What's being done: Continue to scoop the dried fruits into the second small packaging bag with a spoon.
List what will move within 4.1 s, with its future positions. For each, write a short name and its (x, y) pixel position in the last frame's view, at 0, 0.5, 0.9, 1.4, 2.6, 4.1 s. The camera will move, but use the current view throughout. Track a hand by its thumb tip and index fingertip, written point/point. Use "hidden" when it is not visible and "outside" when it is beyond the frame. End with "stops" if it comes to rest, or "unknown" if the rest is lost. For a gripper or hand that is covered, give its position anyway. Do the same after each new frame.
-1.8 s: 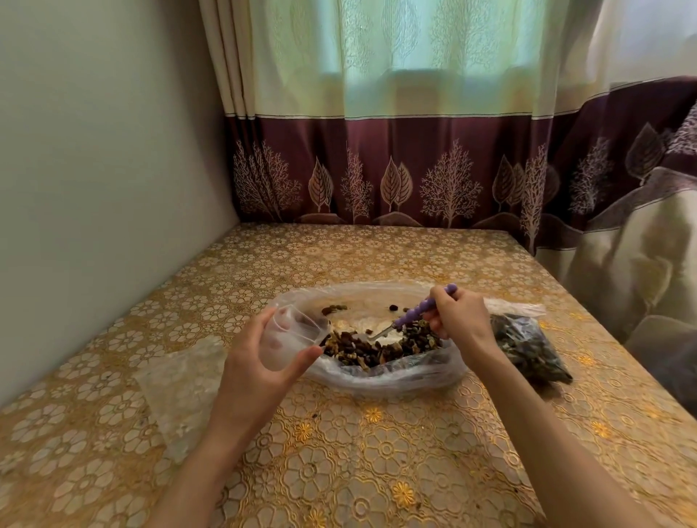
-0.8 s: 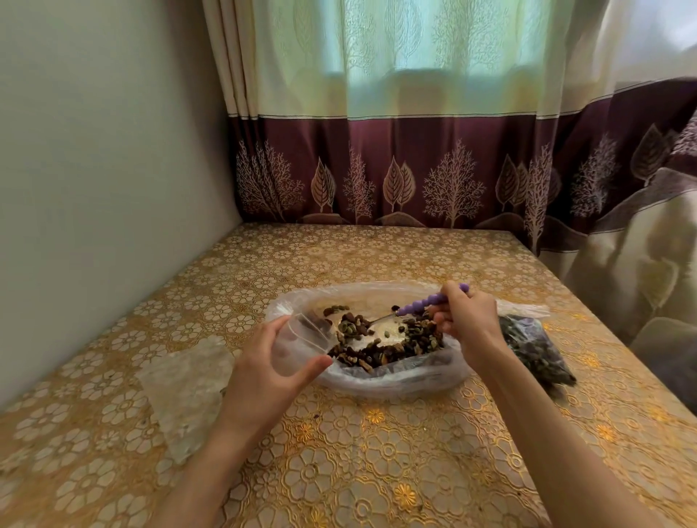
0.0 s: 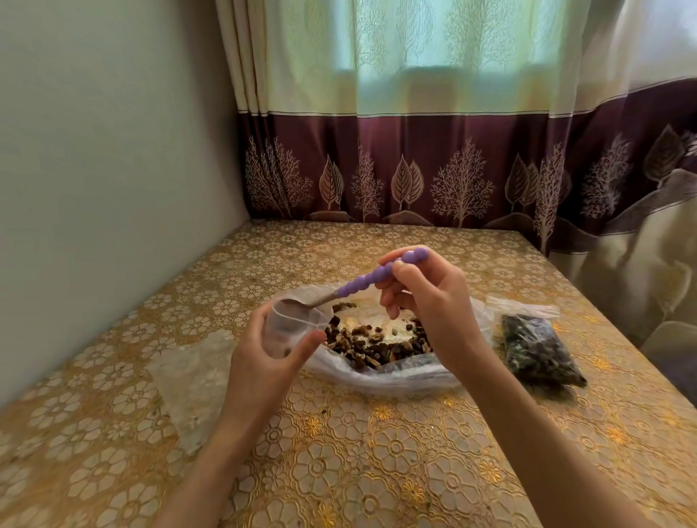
metal spoon with purple handle: (348, 288) (416, 293) (406, 305) (426, 300) (409, 287) (401, 314)
small clear packaging bag: (289, 337) (282, 331) (286, 333) (290, 333) (300, 337) (270, 333)
left hand: (327, 335)/(291, 295) (319, 333)/(285, 293) (321, 336)/(286, 294) (324, 338)/(288, 295) (338, 349)/(298, 300) (305, 317)/(268, 284)
right hand: (392, 266)/(381, 268) (456, 261)/(448, 269) (435, 273)/(429, 282) (455, 281)/(445, 288) (452, 269)/(438, 277) (431, 296)/(418, 301)

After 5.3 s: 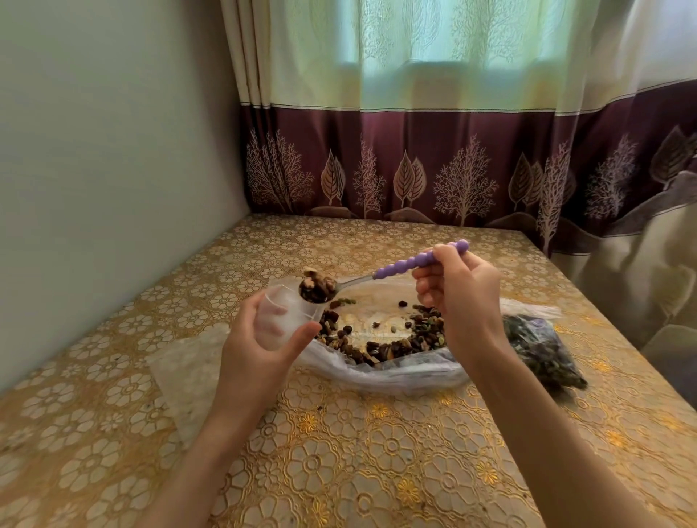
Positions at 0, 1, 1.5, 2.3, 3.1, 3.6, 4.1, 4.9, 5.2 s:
metal spoon with purple handle: (382, 272) (399, 295) (378, 311) (388, 274) (363, 262) (395, 289) (362, 306) (374, 254) (330, 261)
small clear packaging bag: (281, 330) (272, 329) (272, 330) (276, 329) (262, 328) stops
left hand: (319, 327)/(281, 287) (312, 317)/(270, 282) (308, 317)/(271, 283) (307, 317)/(275, 286) (293, 310)/(263, 288) (292, 310)/(261, 287) (287, 306)/(257, 289) (297, 314)/(261, 286) (296, 316)/(263, 289)
right hand: (430, 252)/(416, 261) (427, 280)/(419, 285) (404, 300)/(390, 308) (433, 262)/(416, 269) (412, 247)/(394, 257) (413, 272)/(406, 282) (394, 301)/(373, 305) (420, 241)/(404, 248) (377, 235)/(361, 242)

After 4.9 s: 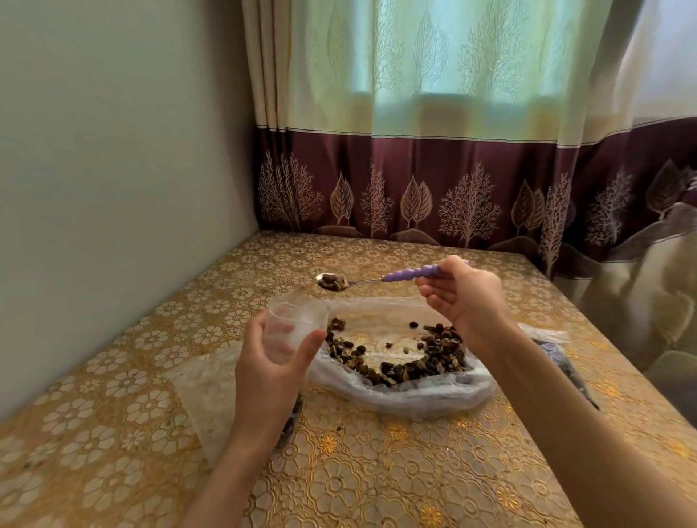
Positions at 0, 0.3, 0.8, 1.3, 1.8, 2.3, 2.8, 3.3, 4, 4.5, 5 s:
metal spoon with purple handle: (393, 277) (356, 283) (395, 272) (408, 325) (398, 346) (408, 324) (370, 275) (355, 268) (429, 316) (424, 336) (416, 337)
right hand: (437, 266)/(423, 272) (401, 260)/(387, 267) (438, 261)/(424, 266) (438, 307)/(426, 315) (432, 328)/(419, 334) (448, 309)/(436, 314) (411, 247)/(398, 258) (397, 237)/(385, 245) (456, 281)/(447, 297) (439, 300)/(434, 318) (444, 309)/(435, 321)

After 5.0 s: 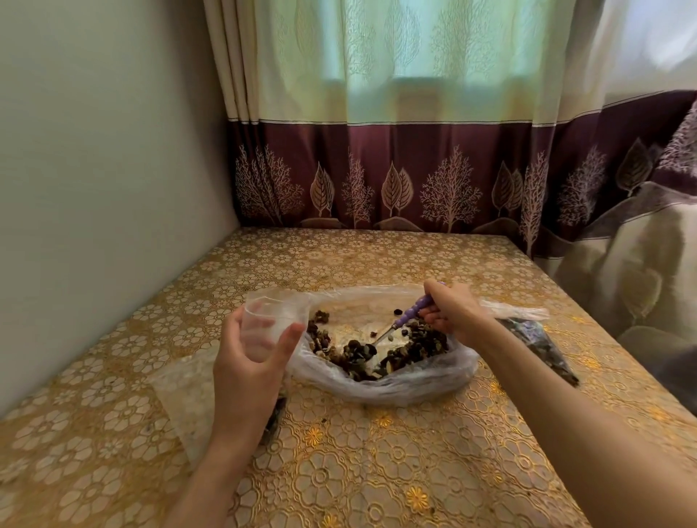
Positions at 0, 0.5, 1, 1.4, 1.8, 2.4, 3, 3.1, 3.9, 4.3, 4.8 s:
metal spoon with purple handle: (399, 323) (382, 271) (318, 263) (378, 252) (410, 307) (404, 335) (407, 316) (406, 304) (319, 259) (346, 250) (407, 314)
left hand: (300, 321)/(259, 300) (304, 328)/(262, 300) (308, 333)/(267, 299) (304, 331)/(257, 293) (307, 331)/(264, 297) (307, 329)/(263, 298) (310, 332)/(267, 299) stops
right hand: (425, 294)/(416, 306) (415, 241)/(404, 255) (342, 216)/(337, 229) (418, 227)/(406, 237) (439, 273)/(430, 286) (419, 298)/(414, 314) (437, 287)/(427, 300) (438, 277)/(428, 289) (335, 210)/(333, 225) (379, 209)/(372, 221) (428, 282)/(422, 290)

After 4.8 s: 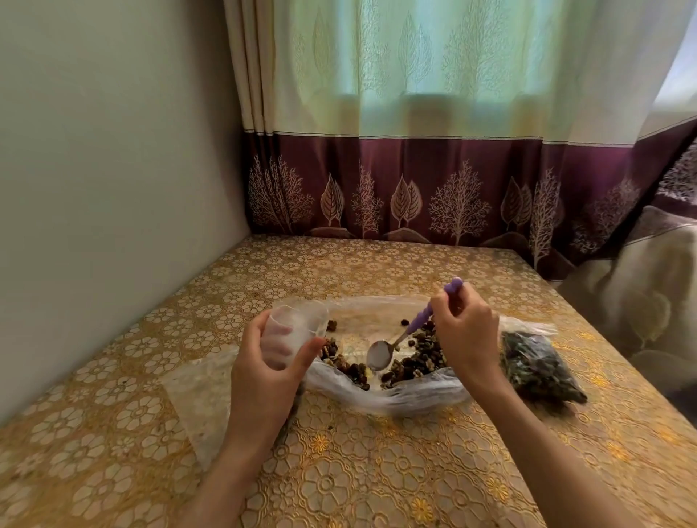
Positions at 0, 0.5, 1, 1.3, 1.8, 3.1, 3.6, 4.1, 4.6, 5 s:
metal spoon with purple handle: (415, 324) (396, 345) (404, 329) (400, 283) (335, 289) (434, 316) (433, 327) (408, 266) (347, 267) (377, 251)
small clear packaging bag: (286, 352) (289, 352) (288, 352) (288, 349) (281, 350) (283, 353) (286, 352) (303, 351) (299, 352) (293, 353)
left hand: (323, 341)/(279, 305) (321, 343)/(280, 304) (322, 341)/(281, 306) (324, 337)/(280, 306) (318, 342)/(277, 305) (316, 344)/(274, 305) (320, 344)/(278, 306) (337, 352)/(298, 307) (335, 345)/(296, 306) (325, 342)/(287, 305)
right hand: (437, 294)/(430, 302) (424, 324)/(413, 335) (444, 307)/(430, 318) (445, 260)/(430, 273) (362, 247)/(358, 267) (458, 280)/(452, 291) (449, 289)/(444, 304) (438, 239)/(429, 251) (367, 220)/(360, 237) (411, 217)/(403, 228)

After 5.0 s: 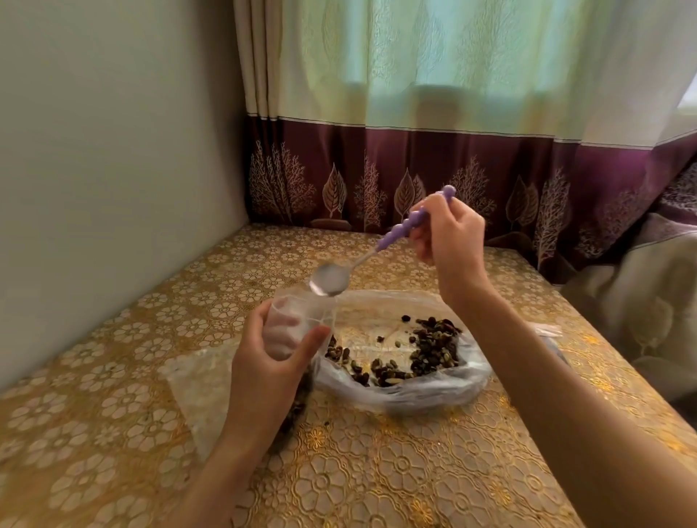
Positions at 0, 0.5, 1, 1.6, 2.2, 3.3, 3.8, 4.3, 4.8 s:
metal spoon with purple handle: (384, 242) (431, 313) (426, 341) (422, 287) (344, 262) (411, 344) (410, 333) (405, 272) (394, 273)
small clear packaging bag: (292, 345) (293, 350) (298, 354) (305, 353) (298, 351) (297, 353) (299, 350) (301, 351) (292, 350)
left hand: (328, 334)/(287, 294) (329, 326)/(289, 296) (335, 332)/(297, 297) (339, 337)/(300, 301) (334, 338)/(291, 296) (329, 334)/(290, 299) (331, 335)/(296, 300) (336, 340)/(295, 298) (322, 329)/(283, 299)
right hand: (421, 208)/(413, 218) (462, 278)/(453, 290) (450, 308)/(441, 318) (460, 261)/(448, 274) (362, 207)/(358, 227) (443, 312)/(429, 326) (448, 312)/(433, 321) (450, 253)/(432, 262) (440, 257)/(425, 264)

